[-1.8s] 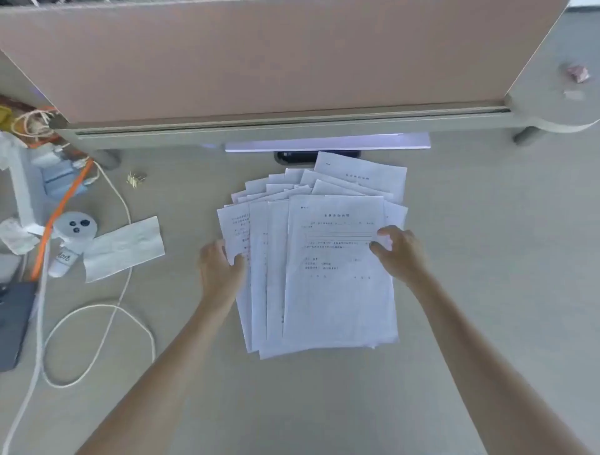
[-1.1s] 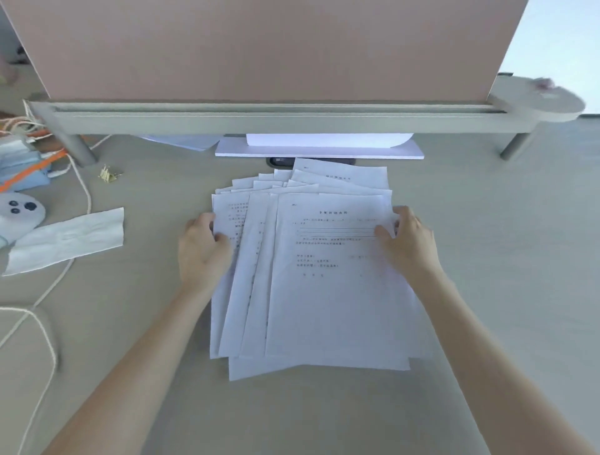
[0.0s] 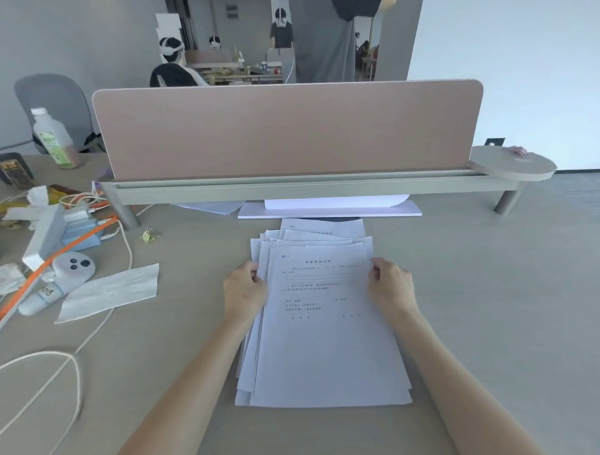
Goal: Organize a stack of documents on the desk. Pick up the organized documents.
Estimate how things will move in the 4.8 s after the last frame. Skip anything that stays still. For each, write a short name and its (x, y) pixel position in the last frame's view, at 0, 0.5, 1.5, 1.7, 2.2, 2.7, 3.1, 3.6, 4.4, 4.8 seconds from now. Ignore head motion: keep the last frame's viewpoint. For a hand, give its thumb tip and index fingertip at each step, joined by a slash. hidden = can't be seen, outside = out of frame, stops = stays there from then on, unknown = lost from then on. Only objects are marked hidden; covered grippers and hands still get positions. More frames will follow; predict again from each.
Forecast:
stack of white printed documents: (319, 311) (321, 309) (322, 287) (329, 264) (327, 202) (330, 273) (330, 277) (328, 281) (333, 255) (322, 248)
left hand: (252, 280)/(261, 271) (257, 284)/(267, 280) (285, 241)/(276, 216) (287, 229)/(283, 203) (264, 212)/(267, 200) (278, 255)/(272, 244) (288, 237)/(281, 226) (289, 248)/(287, 237) (298, 255)/(294, 250) (298, 267)/(294, 263)
right hand: (385, 277)/(378, 284) (385, 277)/(386, 281) (362, 267)/(352, 256) (375, 246)/(369, 230) (394, 212)/(388, 192) (401, 209)/(414, 185) (396, 181)/(483, 54) (393, 191)/(385, 150) (398, 220)/(402, 217) (386, 251)/(383, 245)

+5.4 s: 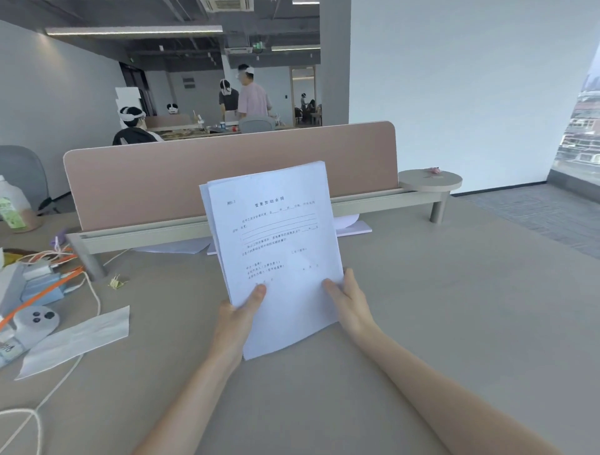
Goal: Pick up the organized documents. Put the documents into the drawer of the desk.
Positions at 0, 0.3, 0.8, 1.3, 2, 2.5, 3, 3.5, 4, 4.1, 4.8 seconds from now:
stack of white printed documents: (275, 256) (286, 257) (317, 275) (550, 380) outside outside outside outside outside outside outside
left hand: (265, 286)/(265, 285) (272, 279)/(273, 279) (284, 276)/(298, 287) (467, 351)/(483, 365) outside outside outside outside outside outside outside
right hand: (328, 282)/(333, 288) (333, 266)/(332, 259) (372, 279)/(362, 272) outside unknown

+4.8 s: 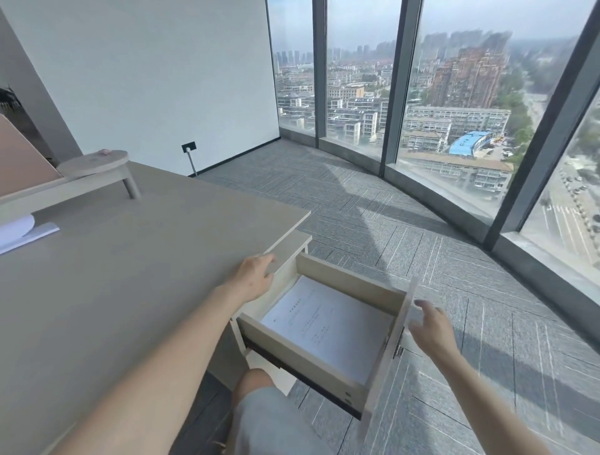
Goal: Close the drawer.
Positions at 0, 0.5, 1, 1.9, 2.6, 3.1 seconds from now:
light wood desk drawer: (394, 347) (380, 342) (340, 322) (287, 300) (278, 288) (275, 284)
left hand: (269, 273)/(271, 259) (258, 272)/(258, 241) (256, 273)/(258, 239) (252, 273)/(258, 238) (253, 273)/(258, 238) (254, 267)/(252, 243)
right hand: (414, 325)/(415, 305) (387, 334)/(383, 299) (338, 317)/(356, 286) (291, 294)/(305, 271) (281, 289)/(292, 269) (279, 284)/(286, 276)

